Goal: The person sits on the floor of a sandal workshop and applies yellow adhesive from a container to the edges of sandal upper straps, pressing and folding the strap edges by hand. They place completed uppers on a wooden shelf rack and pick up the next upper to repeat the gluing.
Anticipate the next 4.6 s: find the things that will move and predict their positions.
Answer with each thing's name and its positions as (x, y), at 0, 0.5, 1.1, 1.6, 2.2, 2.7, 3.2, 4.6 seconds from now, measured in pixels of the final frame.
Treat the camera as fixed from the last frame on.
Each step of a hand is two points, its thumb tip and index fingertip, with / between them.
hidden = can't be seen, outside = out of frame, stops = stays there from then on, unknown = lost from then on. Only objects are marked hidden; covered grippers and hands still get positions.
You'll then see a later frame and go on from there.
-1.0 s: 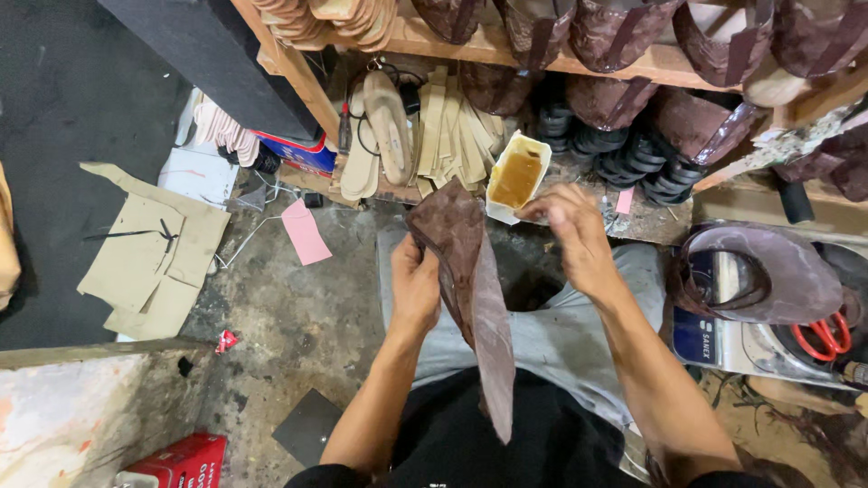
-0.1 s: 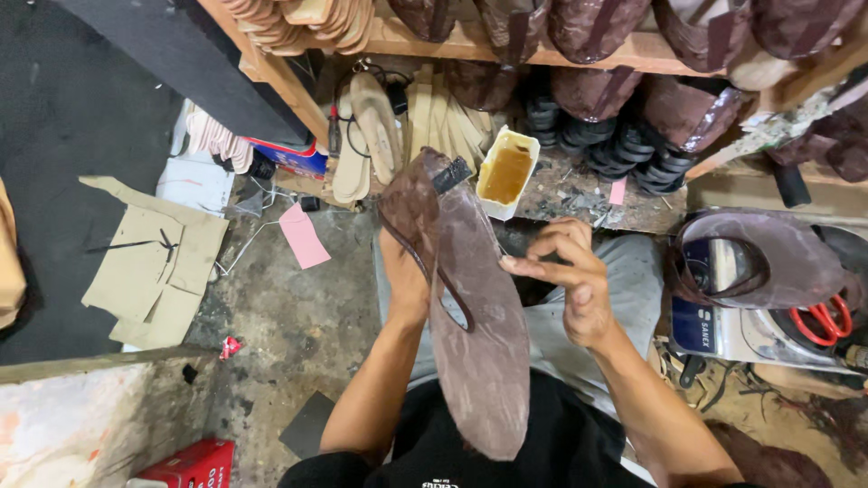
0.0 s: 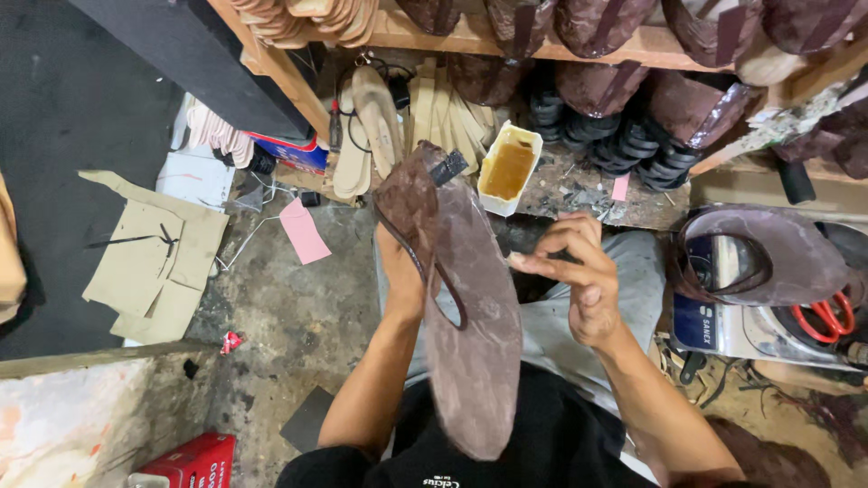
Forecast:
brown sandal upper: (464, 274) (466, 273) (463, 265) (433, 238) (450, 271) (462, 276) (476, 285) (447, 267)
left hand: (427, 214)/(415, 184) (426, 217)/(412, 183) (428, 209)/(411, 177) (408, 202)/(388, 175) (435, 252)/(445, 263) (451, 253)/(457, 245) (473, 252)/(477, 232) (425, 223)/(431, 218)
right hand: (587, 287)/(513, 256) (579, 286)/(517, 242) (559, 306)/(520, 252) (557, 274)/(534, 226) (477, 204)/(507, 179) (531, 204)/(509, 211) (582, 240)/(504, 225) (545, 253)/(509, 215)

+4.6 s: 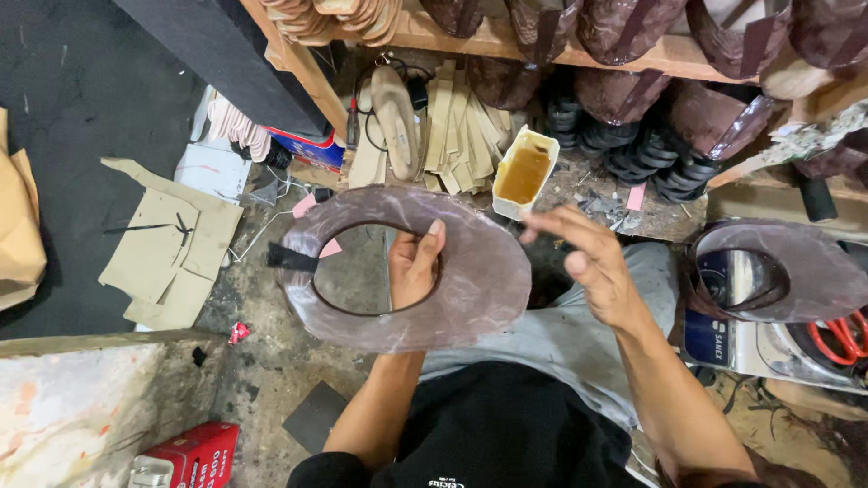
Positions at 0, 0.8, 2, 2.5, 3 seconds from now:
brown sandal upper: (458, 268) (447, 254) (475, 260) (469, 250) (459, 246)
left hand: (438, 223)/(445, 219) (454, 266)/(470, 260) (491, 276)/(503, 285) (473, 265)/(492, 267) (466, 262)/(484, 262)
right hand: (560, 258)/(524, 218) (491, 197)/(516, 187) (623, 226)/(523, 224) (609, 249)/(531, 223) (587, 261)/(528, 224)

